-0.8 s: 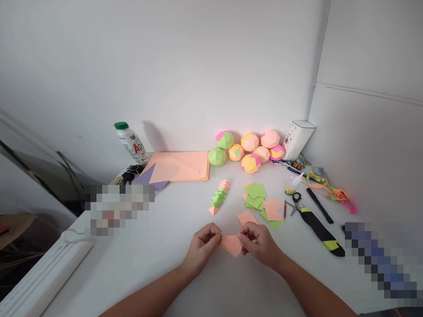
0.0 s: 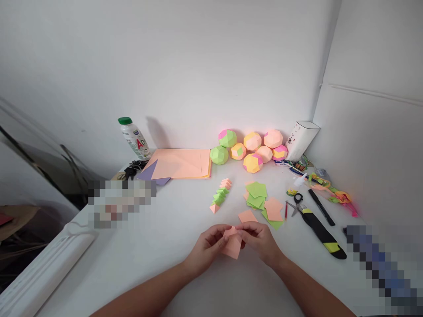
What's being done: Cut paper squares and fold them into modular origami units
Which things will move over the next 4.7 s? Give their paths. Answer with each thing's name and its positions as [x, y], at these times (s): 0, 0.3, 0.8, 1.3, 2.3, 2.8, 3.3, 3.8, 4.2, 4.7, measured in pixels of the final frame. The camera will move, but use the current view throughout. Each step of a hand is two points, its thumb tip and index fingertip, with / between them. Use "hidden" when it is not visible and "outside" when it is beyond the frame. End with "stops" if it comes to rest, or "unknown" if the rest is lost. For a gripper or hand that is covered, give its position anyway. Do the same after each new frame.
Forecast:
small peach origami paper: [232, 243] [231, 245] [229, 245] [231, 236] [235, 240] [231, 233] [231, 235] [231, 238] [232, 235] [232, 233]
left hand: [228, 234]/[232, 229] [228, 235]/[234, 231] [227, 235]/[232, 232] [230, 239]/[229, 217] [231, 245]/[237, 233] [228, 240]/[234, 225] [229, 237]/[235, 232] [233, 242]/[238, 239] [231, 240]/[235, 231] [228, 237]/[229, 229]
right hand: [239, 230]/[235, 231] [238, 232]/[234, 232] [236, 235]/[232, 235] [237, 231]/[238, 240] [235, 234]/[239, 241] [234, 237]/[239, 244] [236, 235]/[238, 240] [236, 236]/[237, 235] [236, 235]/[235, 234] [237, 234]/[243, 240]

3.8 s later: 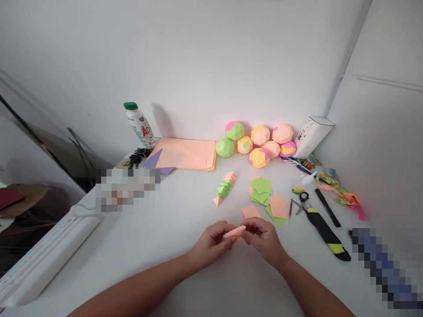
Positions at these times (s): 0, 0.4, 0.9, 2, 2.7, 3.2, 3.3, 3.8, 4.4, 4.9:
left hand: [236, 237]/[242, 234] [234, 234]/[239, 226] [232, 231]/[233, 224] [236, 235]/[243, 239] [236, 235]/[246, 235] [237, 237]/[244, 244] [237, 238]/[242, 245] [236, 237]/[241, 246] [233, 228]/[226, 238] [232, 231]/[227, 239]

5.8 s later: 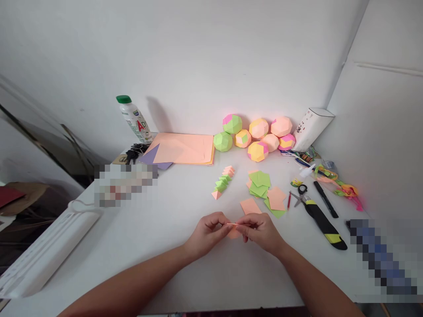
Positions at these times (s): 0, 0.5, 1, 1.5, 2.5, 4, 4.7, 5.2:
left hand: [232, 225]/[230, 232] [233, 224]/[230, 232] [237, 227]/[233, 234] [232, 226]/[225, 232] [228, 218]/[223, 227] [232, 224]/[231, 216] [234, 230]/[237, 220] [232, 230]/[240, 226]
right hand: [236, 227]/[235, 230] [235, 229]/[234, 232] [233, 231]/[232, 229] [234, 231]/[234, 229] [249, 217]/[250, 220] [238, 222]/[234, 213] [236, 222]/[239, 230] [234, 232]/[241, 234]

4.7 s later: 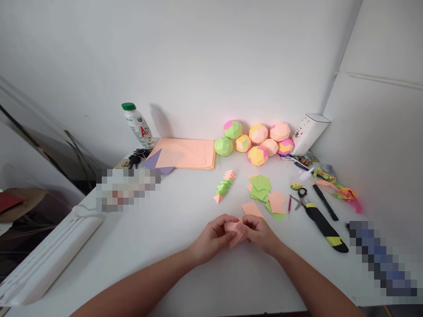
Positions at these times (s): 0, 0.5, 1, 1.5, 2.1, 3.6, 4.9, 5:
left hand: [237, 233]/[240, 224] [235, 233]/[242, 229] [234, 233]/[243, 220] [234, 231]/[241, 220] [236, 230]/[243, 229] [234, 230]/[226, 242] [237, 230]/[234, 236] [237, 229]/[234, 235]
right hand: [238, 225]/[241, 233] [237, 235]/[244, 237] [240, 231]/[249, 235] [242, 229]/[246, 234] [242, 228]/[244, 226] [240, 230]/[241, 234] stops

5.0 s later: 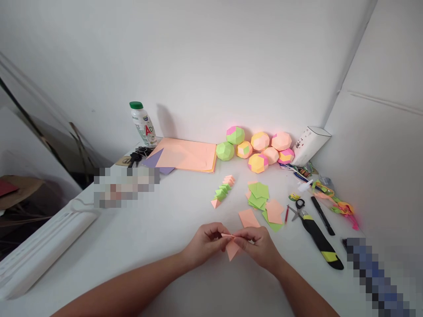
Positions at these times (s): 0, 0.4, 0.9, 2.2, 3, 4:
left hand: [232, 237]/[229, 242] [230, 240]/[228, 245] [226, 235]/[221, 239] [228, 237]/[223, 241] [226, 228]/[223, 224] [229, 238]/[233, 227]
right hand: [235, 238]/[230, 243] [234, 239]/[229, 242] [237, 238]/[235, 247] [238, 241]/[236, 242] [241, 228]/[237, 235] [237, 237]/[235, 237]

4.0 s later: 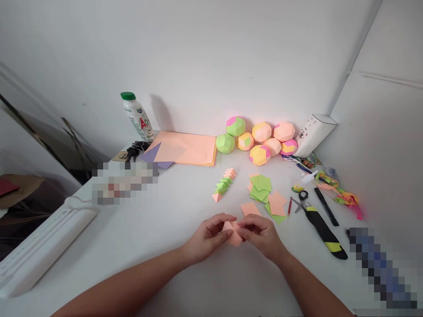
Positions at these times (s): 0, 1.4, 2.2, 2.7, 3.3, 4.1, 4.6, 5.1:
small peach origami paper: [233, 232] [230, 231] [229, 226] [229, 234] [231, 236] [230, 239] [233, 240] [234, 243]
left hand: [231, 231]/[236, 220] [232, 234]/[236, 221] [229, 229]/[233, 221] [233, 226]/[232, 232] [232, 229]/[231, 234] [233, 230]/[234, 238] [232, 229]/[233, 233] [234, 235]/[225, 244]
right hand: [240, 230]/[238, 231] [238, 232]/[233, 229] [236, 234]/[231, 227] [235, 233]/[231, 230] [235, 231]/[231, 231] [236, 232]/[237, 240] [239, 234]/[243, 242] [238, 237]/[242, 244]

